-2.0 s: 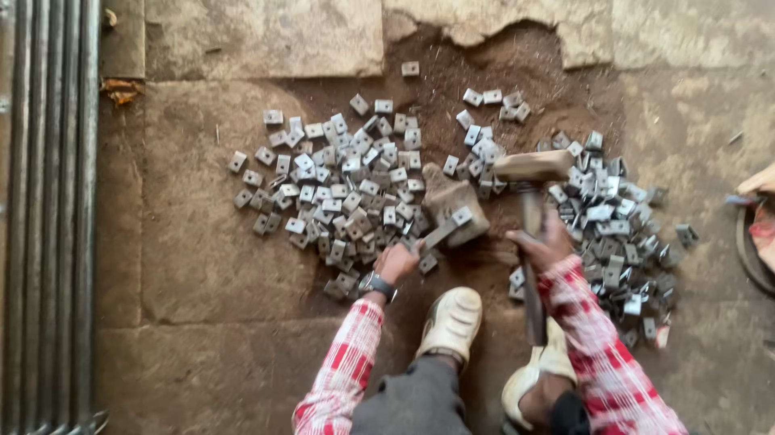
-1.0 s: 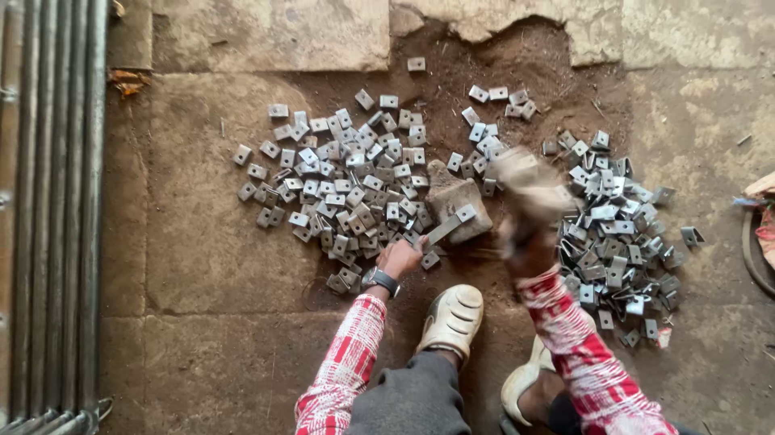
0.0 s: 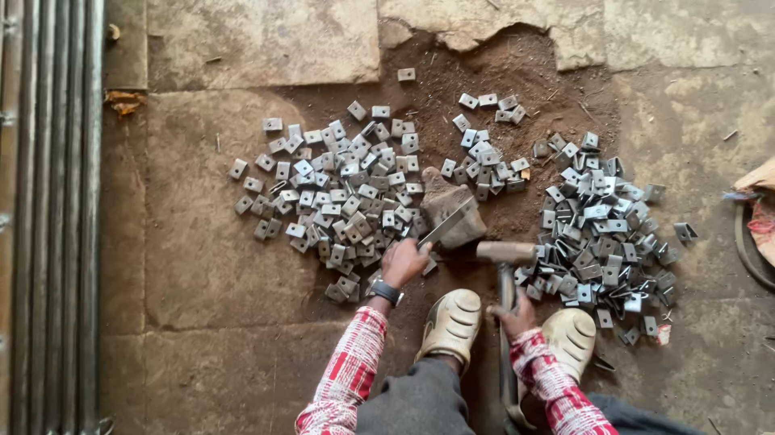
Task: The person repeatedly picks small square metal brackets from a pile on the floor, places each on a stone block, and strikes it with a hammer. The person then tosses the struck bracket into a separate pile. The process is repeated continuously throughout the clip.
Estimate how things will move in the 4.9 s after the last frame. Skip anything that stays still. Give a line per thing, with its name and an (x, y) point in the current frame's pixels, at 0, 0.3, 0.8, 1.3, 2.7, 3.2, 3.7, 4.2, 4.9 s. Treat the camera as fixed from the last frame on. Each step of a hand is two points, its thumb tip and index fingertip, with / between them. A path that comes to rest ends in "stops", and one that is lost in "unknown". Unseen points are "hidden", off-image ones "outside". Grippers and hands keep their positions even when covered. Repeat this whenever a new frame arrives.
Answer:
sledge hammer: (506, 280) (499, 291) (500, 279) (500, 279) (500, 279) (499, 284) (506, 276) (722, 222) (628, 159)
flat metal bar: (444, 226) (455, 196) (419, 205) (417, 227) (439, 233) (442, 234) stops
small metal bracket: (467, 204) (480, 174) hidden hidden hidden hidden hidden hidden hidden
small metal bracket: hidden hidden hidden (549, 193) (462, 215) (466, 214) stops
left hand: (430, 244)/(418, 250) (431, 221)/(427, 221) (396, 234)/(391, 238) (396, 254)/(390, 262) (421, 241)/(406, 265) (424, 241)/(409, 258) stops
right hand: (487, 308)/(507, 285) (493, 296)/(510, 294) (542, 136)/(556, 131) (542, 192)/(559, 182) (475, 225)/(455, 205) (488, 296)/(511, 286) (494, 278)/(493, 277) (649, 238)/(661, 195) (553, 203)/(580, 179)

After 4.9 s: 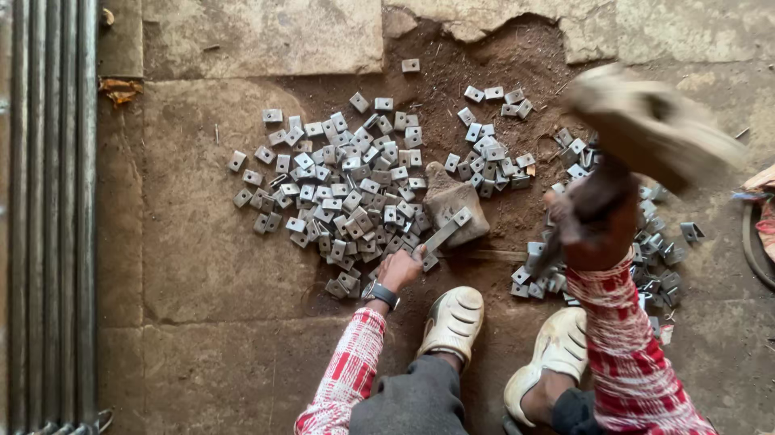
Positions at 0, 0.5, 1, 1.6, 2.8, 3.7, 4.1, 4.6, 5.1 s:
sledge hammer: (624, 163) (530, 191) (512, 203) (507, 241) (505, 284) stops
flat metal bar: (440, 237) (438, 236) (434, 237) (438, 235) (409, 220) (429, 231) (432, 234) stops
small metal bracket: hidden hidden hidden hidden (582, 137) (470, 209) (467, 205) (459, 208) (459, 209)
left hand: (422, 246)/(408, 261) (421, 246)/(410, 262) (421, 244)/(406, 259) (422, 245)/(407, 257) (387, 248)/(381, 256) (410, 256)/(401, 264) (412, 246)/(409, 264) (416, 234)/(404, 260) (416, 238)/(406, 265)
right hand: (547, 206)/(575, 181) (501, 225)/(511, 208) (498, 234)/(518, 206) (485, 269)/(517, 246) (567, 157)/(580, 140) (471, 215)/(479, 202) (469, 212)/(465, 198) (465, 213)/(455, 198) (491, 302)/(516, 284)

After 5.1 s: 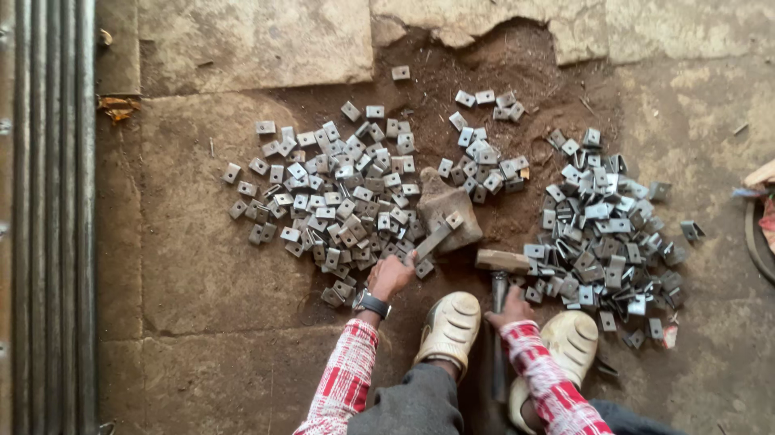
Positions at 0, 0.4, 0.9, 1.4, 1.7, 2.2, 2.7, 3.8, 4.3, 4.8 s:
sledge hammer: (500, 290) (523, 262) (547, 209) (652, 180) (496, 223) (498, 237) (534, 215) (498, 299) (496, 292) (496, 292)
flat metal bar: (431, 243) (436, 242) (435, 244) (437, 243) (436, 244) (438, 248) (437, 242) (454, 204) (431, 215) (392, 238)
small metal bracket: (454, 221) (459, 220) (458, 222) (459, 222) (460, 221) (461, 225) (458, 221) (477, 179) hidden hidden
left hand: (411, 250)/(402, 277) (417, 251)/(404, 268) (417, 252)/(407, 274) (420, 254)/(407, 270) (421, 252)/(405, 265) (421, 253)/(408, 268) (420, 254)/(406, 270) (432, 241)/(424, 238) (407, 248)/(400, 248) (369, 271)/(370, 277)
right hand: (489, 313)/(515, 295) (506, 293)/(513, 280) (490, 242)/(513, 215) (527, 236)/(560, 198) (487, 254)/(509, 221) (489, 259)/(507, 230) (508, 233)/(533, 211) (479, 318)/(497, 303) (543, 203)/(558, 197) (546, 170)/(568, 157)

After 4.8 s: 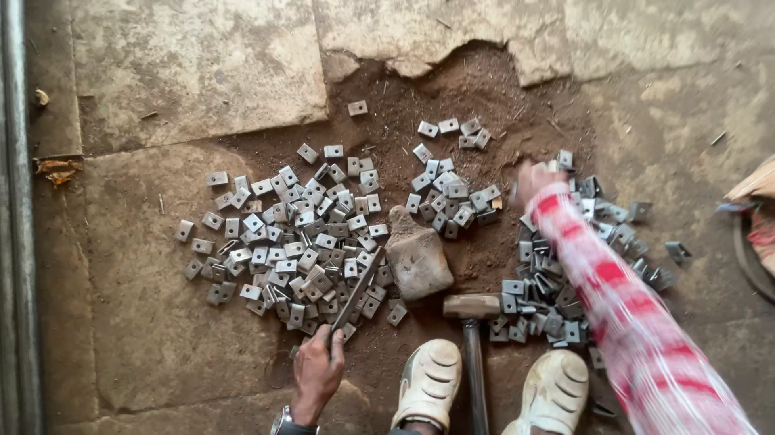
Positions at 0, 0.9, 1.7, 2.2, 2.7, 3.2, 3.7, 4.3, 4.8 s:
sledge hammer: (472, 337) (472, 337) (474, 334) (497, 303) (462, 264) (614, 241) (525, 228) (523, 239) (487, 296)
flat metal bar: (358, 290) (402, 287) stops
small metal bracket: (518, 191) (431, 258) (424, 260) (422, 260) (425, 256) (423, 258) (425, 260) (420, 253) (425, 257)
left hand: (335, 331)/(338, 336) (376, 307)/(377, 319) (382, 293)/(368, 312) (382, 295)/(370, 318) (384, 294)/(372, 313) (387, 293)/(376, 326) (387, 296)/(375, 313) (383, 291)/(373, 319) (388, 292)/(376, 307)
right hand: (515, 198)/(536, 182) (435, 268)/(423, 249) (470, 354)/(491, 336) (490, 326)/(496, 323) (460, 283)/(473, 253) (483, 270)/(517, 230) (493, 268)/(517, 241) (484, 270)/(514, 243) (466, 324)/(491, 300)

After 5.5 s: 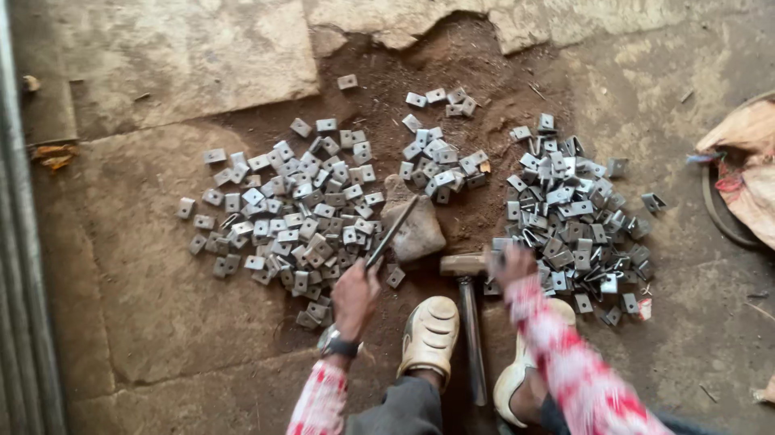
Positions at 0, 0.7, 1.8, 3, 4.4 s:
flat metal bar: (391, 232) (370, 259) (356, 292) (354, 283) (417, 249)
stone anvil block: (413, 226) (413, 226) (413, 226) (425, 216) (431, 233)
small metal bracket: hidden hidden hidden (465, 202) (441, 229)
left hand: (373, 267)/(367, 269) (354, 293)/(354, 296) (339, 327)/(334, 310) (341, 313)/(340, 317) (397, 258)/(391, 274)
right hand: (491, 249)/(501, 247) (536, 206)/(544, 193) (471, 287)/(472, 267) (436, 258)/(444, 208) (458, 236)/(437, 217)

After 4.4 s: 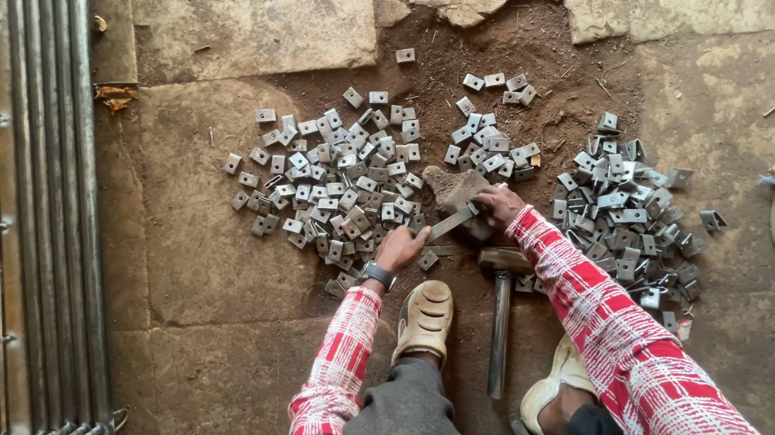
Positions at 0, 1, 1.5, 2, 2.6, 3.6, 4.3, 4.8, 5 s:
sledge hammer: (503, 292) (527, 275) (668, 215) (634, 177) (586, 169) (510, 217) (513, 252) (479, 307) (479, 303)
flat metal bar: (448, 224) (451, 226) (450, 228) (454, 228) (452, 226) (451, 230) (453, 227) (475, 203) (466, 202)
small metal bracket: (473, 208) (479, 207) (478, 210) (481, 211) (479, 207) (478, 212) (479, 208) (506, 178) hidden
left hand: (428, 229)/(418, 245) (432, 232)/(417, 251) (432, 233)/(415, 250) (435, 235)/(420, 249) (434, 233)/(417, 245) (433, 230)/(418, 242) (435, 233)/(420, 245) (448, 231)/(445, 227) (439, 237)/(433, 235)
right hand: (490, 217)/(471, 195) (511, 298)/(520, 284) (523, 239)/(553, 204) (565, 226)/(586, 205) (540, 219)/(573, 192) (508, 243)/(526, 217) (497, 283)/(524, 263) (476, 312)/(487, 304) (502, 275)/(505, 275)

